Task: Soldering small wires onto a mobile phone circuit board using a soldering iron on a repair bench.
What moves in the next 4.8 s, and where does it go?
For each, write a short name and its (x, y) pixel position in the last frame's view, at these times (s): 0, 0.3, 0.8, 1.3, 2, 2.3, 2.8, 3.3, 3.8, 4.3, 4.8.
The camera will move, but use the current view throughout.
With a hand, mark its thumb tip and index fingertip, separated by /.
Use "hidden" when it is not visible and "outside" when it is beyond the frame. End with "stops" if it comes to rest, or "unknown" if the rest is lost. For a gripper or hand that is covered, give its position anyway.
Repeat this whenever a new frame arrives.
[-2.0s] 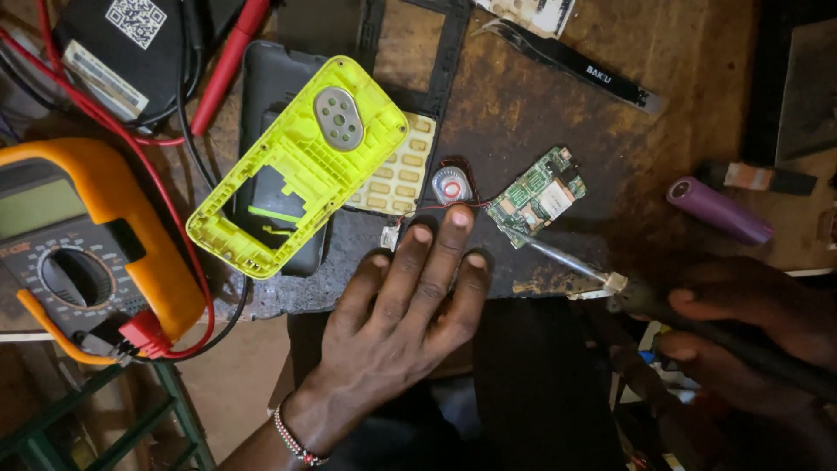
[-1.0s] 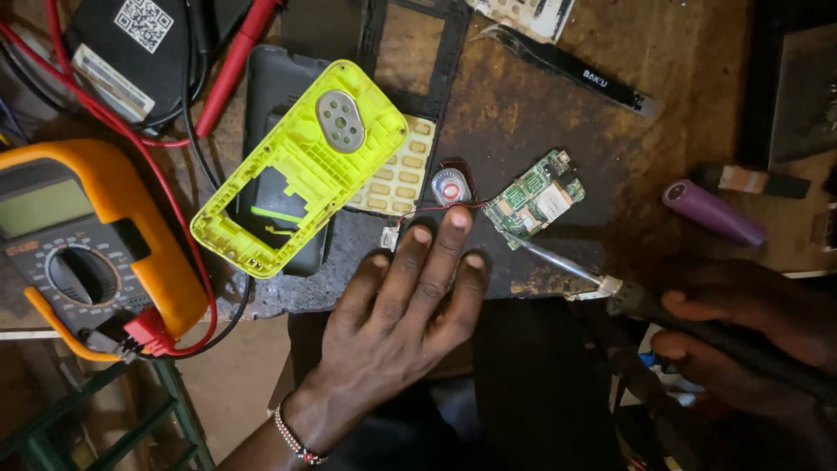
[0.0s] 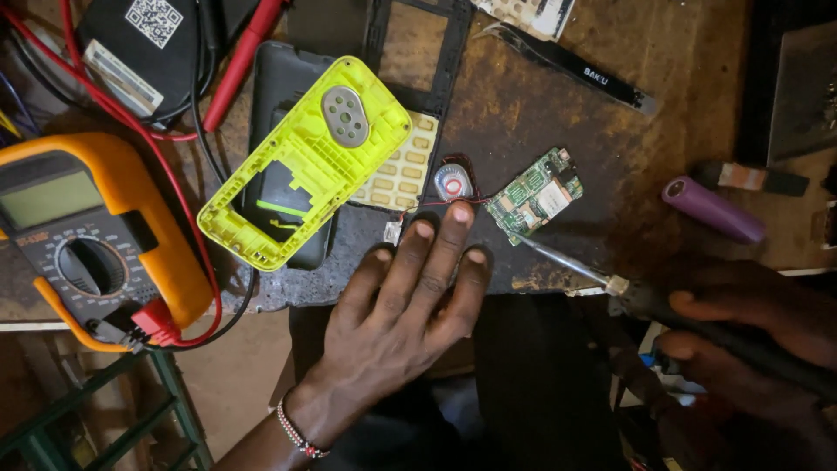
right hand: (667, 335)/(669, 308) (654, 333)/(667, 291) (665, 343)/(679, 292) (665, 344)/(675, 287) (666, 339)/(678, 290) (648, 326)/(672, 305) (662, 344)/(669, 292) (669, 335)/(669, 301) (668, 340)/(676, 298) (673, 342)/(680, 294) (675, 338)/(683, 295)

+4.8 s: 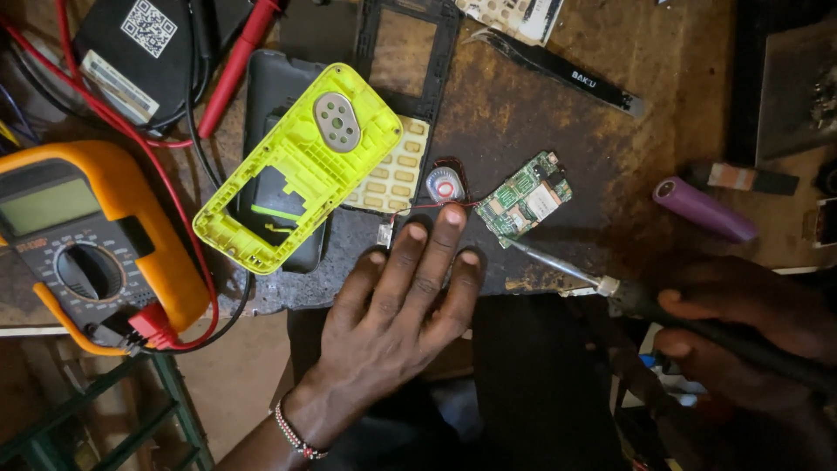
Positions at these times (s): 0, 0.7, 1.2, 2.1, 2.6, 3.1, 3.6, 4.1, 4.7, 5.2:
left hand: (472, 267)/(465, 263) (473, 265)/(463, 263) (473, 265)/(465, 263) (460, 293)/(490, 258) (471, 290)/(494, 254) (480, 289)/(495, 255) (477, 291)/(493, 255) (476, 289)/(493, 255) (479, 291)/(494, 257) (488, 289)/(500, 256)
right hand: (665, 336)/(673, 293) (665, 342)/(659, 302) (659, 349)/(656, 300) (667, 353)/(660, 298) (658, 344)/(654, 291) (659, 348)/(657, 293) (661, 348)/(659, 296) (665, 346)/(663, 299) (661, 350)/(662, 292) (668, 347)/(673, 287)

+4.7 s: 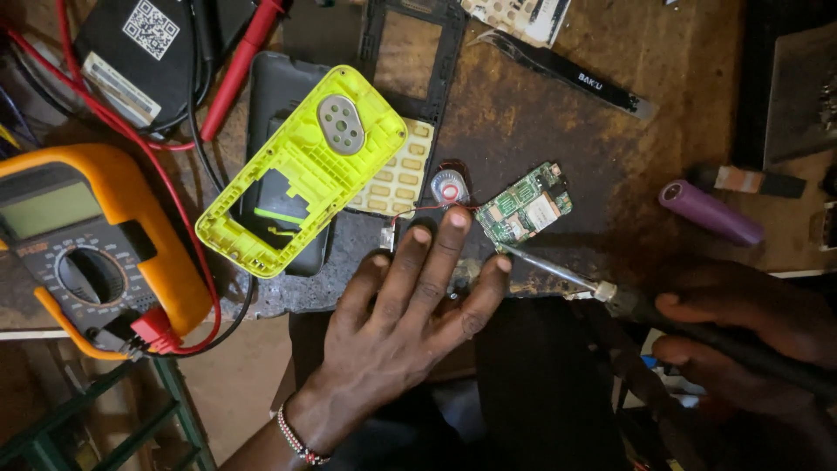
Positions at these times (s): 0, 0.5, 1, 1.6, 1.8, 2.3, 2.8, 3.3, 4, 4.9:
soldering iron with black handle: (645, 309) (657, 304) (723, 269) (812, 221) (731, 249) (713, 248) (735, 266) (742, 267) outside outside
left hand: (484, 291)/(499, 257) (492, 288)/(505, 255) (473, 305)/(492, 269) (480, 297)/(505, 253) (479, 298)/(506, 250) (476, 298)/(511, 255) (464, 300)/(514, 256) (485, 299)/(535, 256) outside outside
right hand: (666, 351)/(668, 292) (673, 348)/(679, 287) outside outside (805, 316)/(777, 243) (767, 312)/(757, 241) (835, 326)/(752, 250) outside/(763, 249) outside/(829, 420) (832, 457)/(825, 431)

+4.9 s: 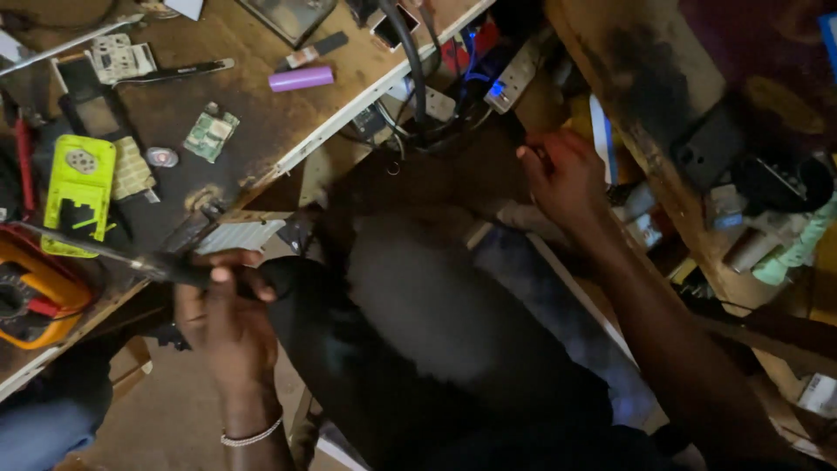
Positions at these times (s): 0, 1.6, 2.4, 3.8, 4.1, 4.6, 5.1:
soldering iron with black handle: (173, 270) (206, 272) (239, 270) stops
small metal blade: hidden hidden hidden (173, 215) (190, 220) stops
left hand: (221, 267)/(235, 265) (242, 271)/(248, 267) (261, 282)/(278, 272) (242, 277)/(272, 278) (248, 277)/(266, 284) stops
right hand: (525, 150)/(527, 142) (613, 118)/(659, 87) (633, 102)/(607, 91) (174, 206)/(182, 207) (192, 202)/(193, 207) stops

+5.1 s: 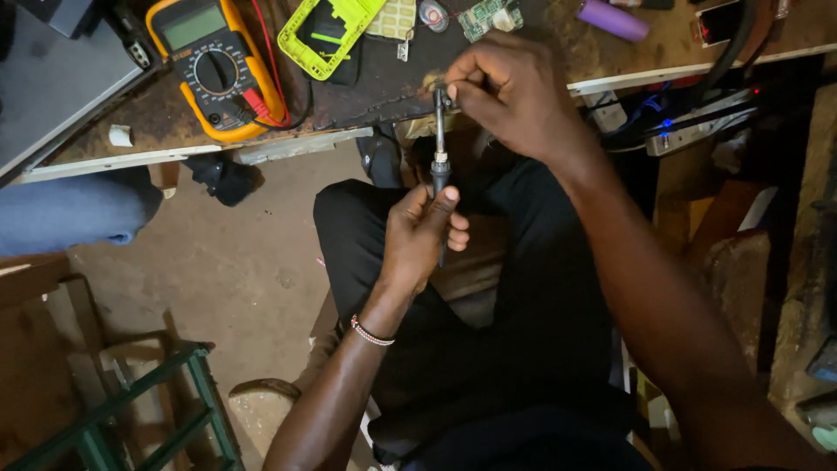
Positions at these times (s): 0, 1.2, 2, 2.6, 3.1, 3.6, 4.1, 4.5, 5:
left hand: (453, 191)/(456, 206) (447, 186)/(469, 193) (435, 184)/(462, 198) stops

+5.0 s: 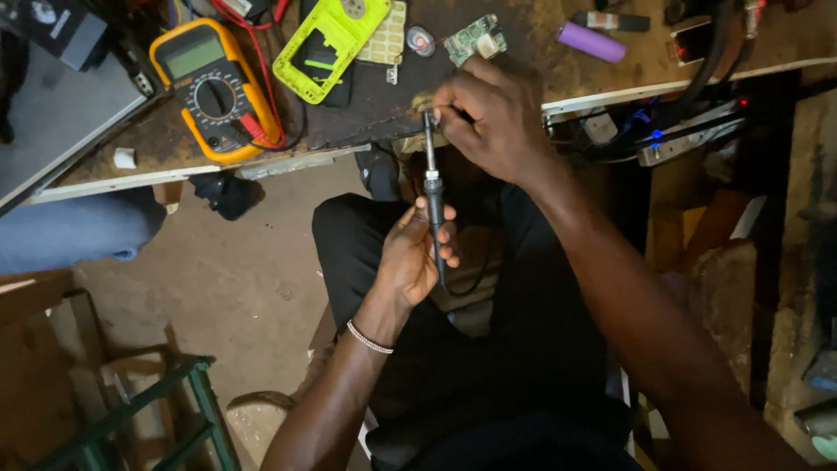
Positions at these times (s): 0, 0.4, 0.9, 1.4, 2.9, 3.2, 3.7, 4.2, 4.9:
left hand: (422, 199)/(451, 213) (427, 201)/(452, 209) (430, 204)/(456, 208) (441, 207)/(441, 217) (439, 206)/(435, 196) (441, 207)/(434, 199) (444, 208)/(436, 197) (447, 208)/(438, 197) (444, 207)/(448, 191)

